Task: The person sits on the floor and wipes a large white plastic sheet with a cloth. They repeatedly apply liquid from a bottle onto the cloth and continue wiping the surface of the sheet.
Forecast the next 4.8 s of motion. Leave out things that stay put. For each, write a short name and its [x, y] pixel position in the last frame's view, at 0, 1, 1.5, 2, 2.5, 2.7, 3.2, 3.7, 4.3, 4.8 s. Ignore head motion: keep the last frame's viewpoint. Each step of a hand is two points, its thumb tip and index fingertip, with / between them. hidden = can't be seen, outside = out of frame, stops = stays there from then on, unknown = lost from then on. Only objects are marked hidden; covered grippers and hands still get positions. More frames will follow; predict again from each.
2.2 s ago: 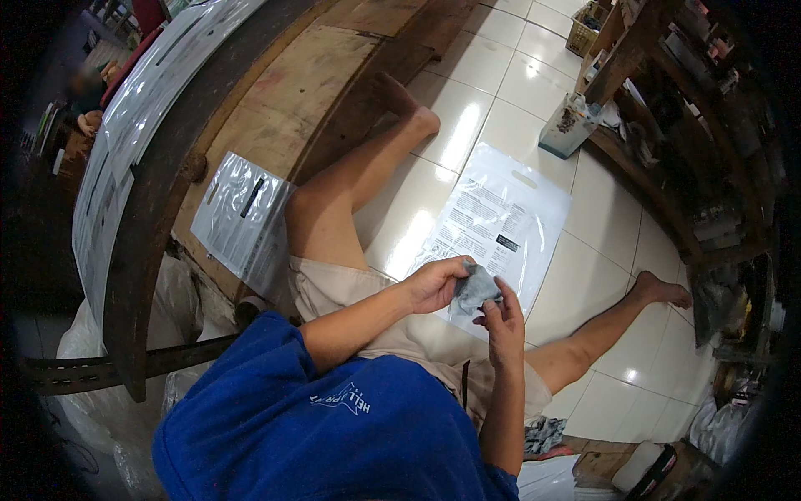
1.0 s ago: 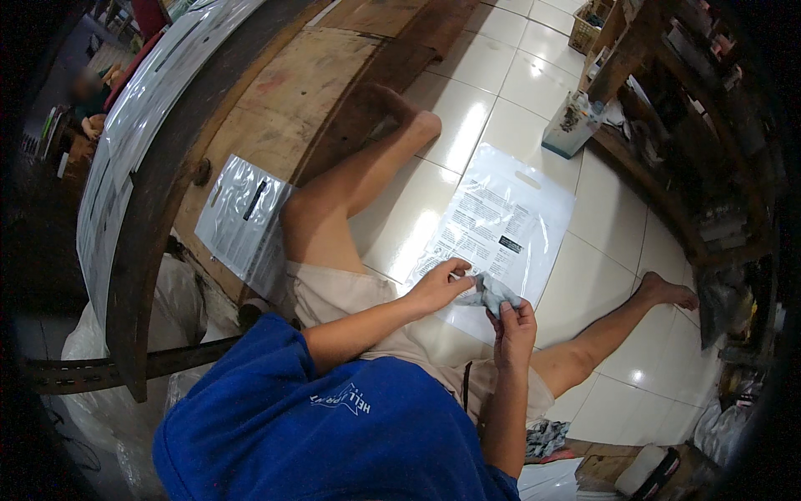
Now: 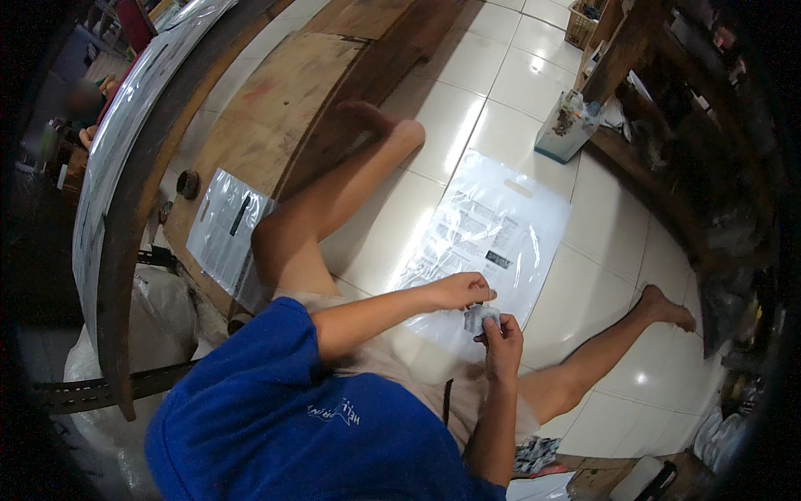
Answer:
small grey cloth: [481, 321] [560, 297] [521, 309] [511, 289] [515, 282] [519, 278] [572, 282] [554, 315] [477, 337] [498, 269]
stained rectangular plastic bottle: [564, 128] [517, 230] [489, 251] [513, 224] [520, 217] [520, 212] [553, 151] [566, 130] stops
left hand: [493, 296]/[488, 295] [508, 246]/[538, 214] [493, 277]/[521, 264] [523, 260]/[532, 253] [531, 255]/[538, 251] [530, 247]/[544, 242] [551, 154]/[549, 127] [562, 133]/[546, 107] [448, 385]/[469, 372] [446, 386]/[471, 373]
right hand: [484, 324]/[487, 316] [567, 296]/[569, 291] [530, 310]/[533, 300] [525, 292]/[524, 282] [528, 286]/[529, 273] [533, 282]/[535, 271] [577, 287]/[586, 274] [557, 319]/[565, 305] [487, 342]/[485, 327] [504, 280]/[499, 268]

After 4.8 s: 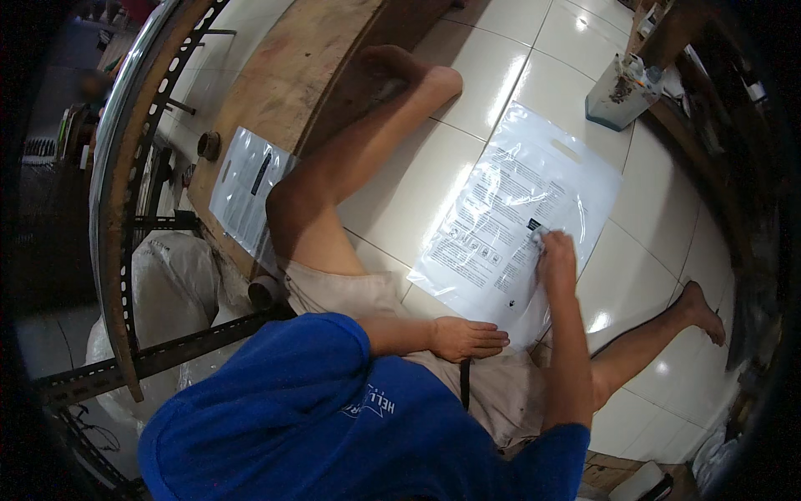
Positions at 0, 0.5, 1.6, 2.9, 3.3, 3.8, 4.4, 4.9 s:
small grey cloth: [539, 237] [544, 232] [529, 222] [555, 190] [471, 294] [537, 194] [543, 190] [528, 229]
left hand: [472, 360]/[499, 349] [477, 361]/[501, 348] [471, 362]/[499, 350] [475, 359]/[501, 350] [463, 358]/[479, 337] [457, 354]/[478, 330] [461, 362]/[481, 337] [451, 355]/[472, 327]
right hand: [545, 250]/[541, 236] [549, 239]/[548, 235] [535, 235]/[532, 225] [558, 197]/[557, 191] [480, 306]/[476, 292] [538, 210]/[538, 202] [547, 202]/[545, 195] [534, 240]/[534, 233]

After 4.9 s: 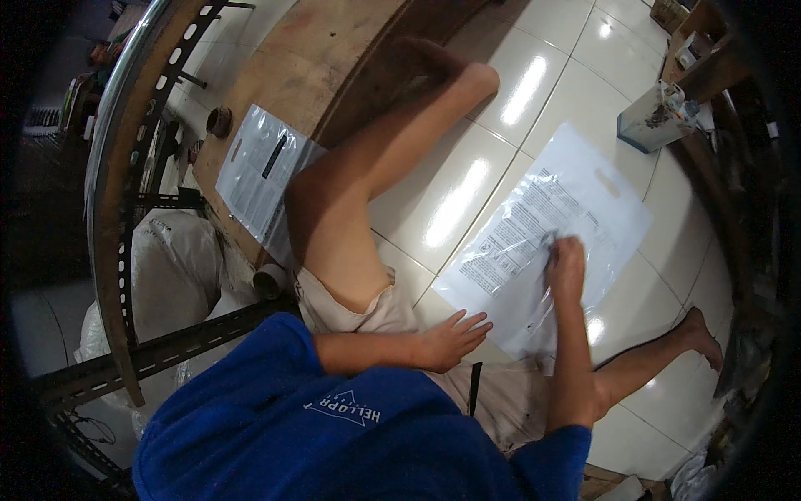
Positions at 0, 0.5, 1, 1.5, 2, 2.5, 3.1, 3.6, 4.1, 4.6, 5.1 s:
small grey cloth: [549, 242] [509, 276] [485, 294] [534, 236] [565, 201] [535, 222] [527, 216] [492, 234] [534, 242] [519, 258] [469, 265]
left hand: [459, 360]/[483, 334] [458, 358]/[483, 334] [459, 360]/[484, 333] [463, 349]/[485, 320] [447, 332]/[467, 312] [443, 333]/[467, 314] [445, 335]/[468, 313] [444, 336]/[469, 313] [464, 311]/[465, 274] unknown
right hand: [554, 253]/[555, 246] [511, 292]/[510, 281] [494, 299]/[496, 286] [541, 243]/[539, 238] [567, 210]/[565, 201] [537, 236]/[533, 226] [532, 229]/[529, 219] [497, 246]/[496, 241] [545, 239]/[540, 225] [521, 261]/[524, 243] [468, 280]/[465, 267]

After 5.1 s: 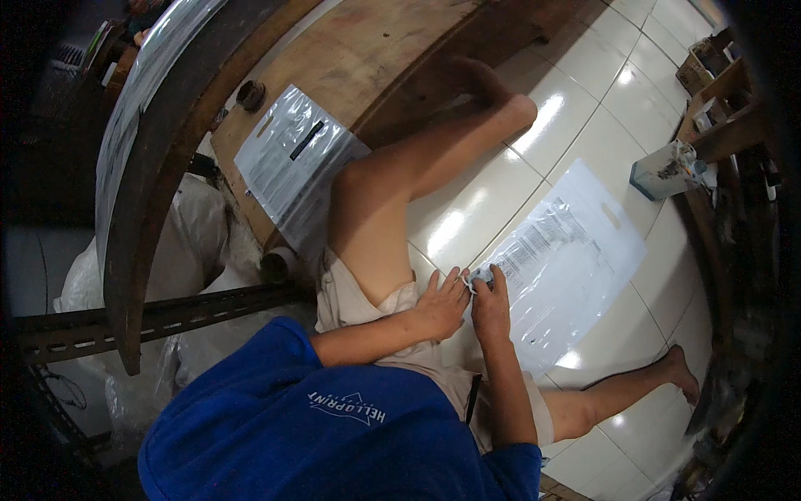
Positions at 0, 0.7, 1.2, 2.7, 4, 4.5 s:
small grey cloth: [481, 278] [527, 232] [521, 240] [509, 248] [543, 206] [542, 210]
left hand: [461, 320]/[465, 288] [450, 318]/[460, 295] [450, 322]/[458, 296] [491, 254]/[527, 216] [488, 262]/[525, 208] [519, 231]/[553, 186]
right hand: [478, 292]/[477, 280] [526, 245]/[526, 240] [516, 255]/[518, 253] [509, 260]/[509, 253] [543, 218]/[543, 214] [544, 218]/[546, 211]

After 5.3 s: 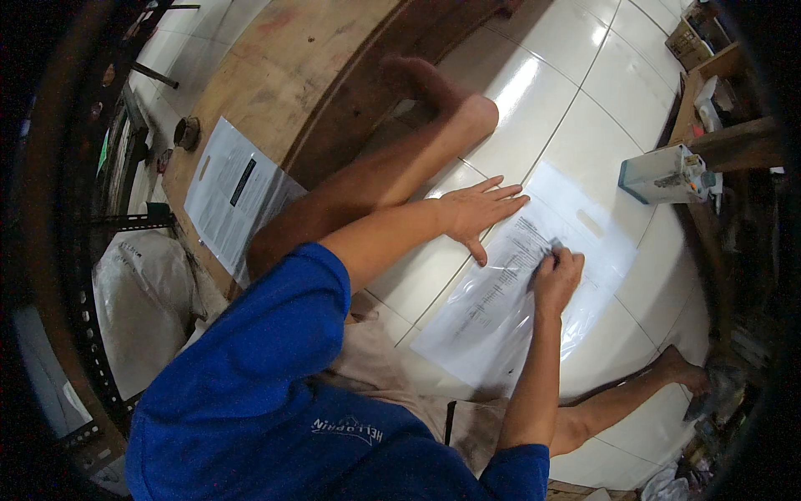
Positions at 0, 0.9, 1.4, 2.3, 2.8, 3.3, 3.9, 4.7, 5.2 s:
small grey cloth: [553, 247] [560, 248] [551, 249] [546, 343] [515, 345] [494, 351] [511, 368] [486, 402] [536, 411]
left hand: [481, 263]/[526, 199] [477, 264]/[524, 201] [476, 263]/[525, 201] [536, 350]/[540, 332] [509, 344]/[512, 332] [512, 349]/[501, 340] [506, 372]/[506, 362] [542, 433]/[549, 397] [579, 411]/[579, 375]
right hand: [550, 256]/[553, 246] [556, 259]/[560, 246] [550, 263]/[551, 254] [557, 346]/[558, 346] [532, 357]/[538, 348] [501, 359]/[509, 349] [553, 359]/[547, 354] [525, 404]/[546, 380] [589, 422]/[598, 410]

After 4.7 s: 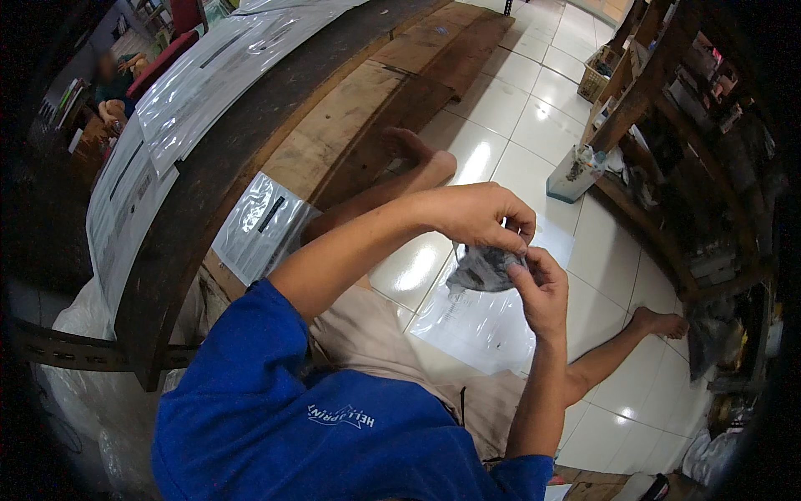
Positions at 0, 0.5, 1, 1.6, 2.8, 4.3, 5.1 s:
small grey cloth: [484, 268] [519, 272] [506, 258] [516, 370] [515, 336] [488, 302] [501, 311]
left hand: [522, 251]/[517, 243] [534, 230]/[527, 225] [512, 262]/[514, 254] [467, 427]/[486, 423] [501, 307]/[505, 300] [476, 275]/[485, 266] [486, 296]/[492, 282]
right hand: [510, 270]/[516, 254] [561, 276]/[563, 271] [502, 277]/[534, 246] [530, 375]/[546, 369] [526, 367]/[537, 356] [510, 307]/[511, 301] [524, 309]/[524, 302]

